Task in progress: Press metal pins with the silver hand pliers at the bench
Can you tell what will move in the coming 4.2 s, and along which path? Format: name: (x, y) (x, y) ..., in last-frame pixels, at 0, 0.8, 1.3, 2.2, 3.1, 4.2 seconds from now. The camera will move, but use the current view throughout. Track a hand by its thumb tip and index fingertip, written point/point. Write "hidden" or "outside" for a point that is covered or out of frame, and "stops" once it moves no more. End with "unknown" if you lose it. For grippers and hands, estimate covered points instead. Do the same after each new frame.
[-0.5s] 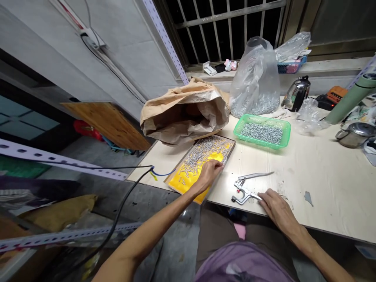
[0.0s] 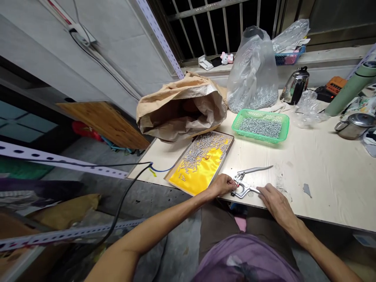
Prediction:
silver hand pliers: (244, 183) (243, 185) (253, 187) (249, 182) (241, 183) (242, 183)
left hand: (236, 188)/(235, 189) (238, 193)/(231, 196) (253, 193)/(253, 183) (260, 196)/(263, 185) (226, 154)/(229, 156) (235, 183)/(232, 184)
right hand: (261, 193)/(256, 191) (257, 196)/(254, 170) (257, 194)/(255, 180) (264, 178)/(263, 174) (245, 136)/(241, 138) (257, 193)/(252, 191)

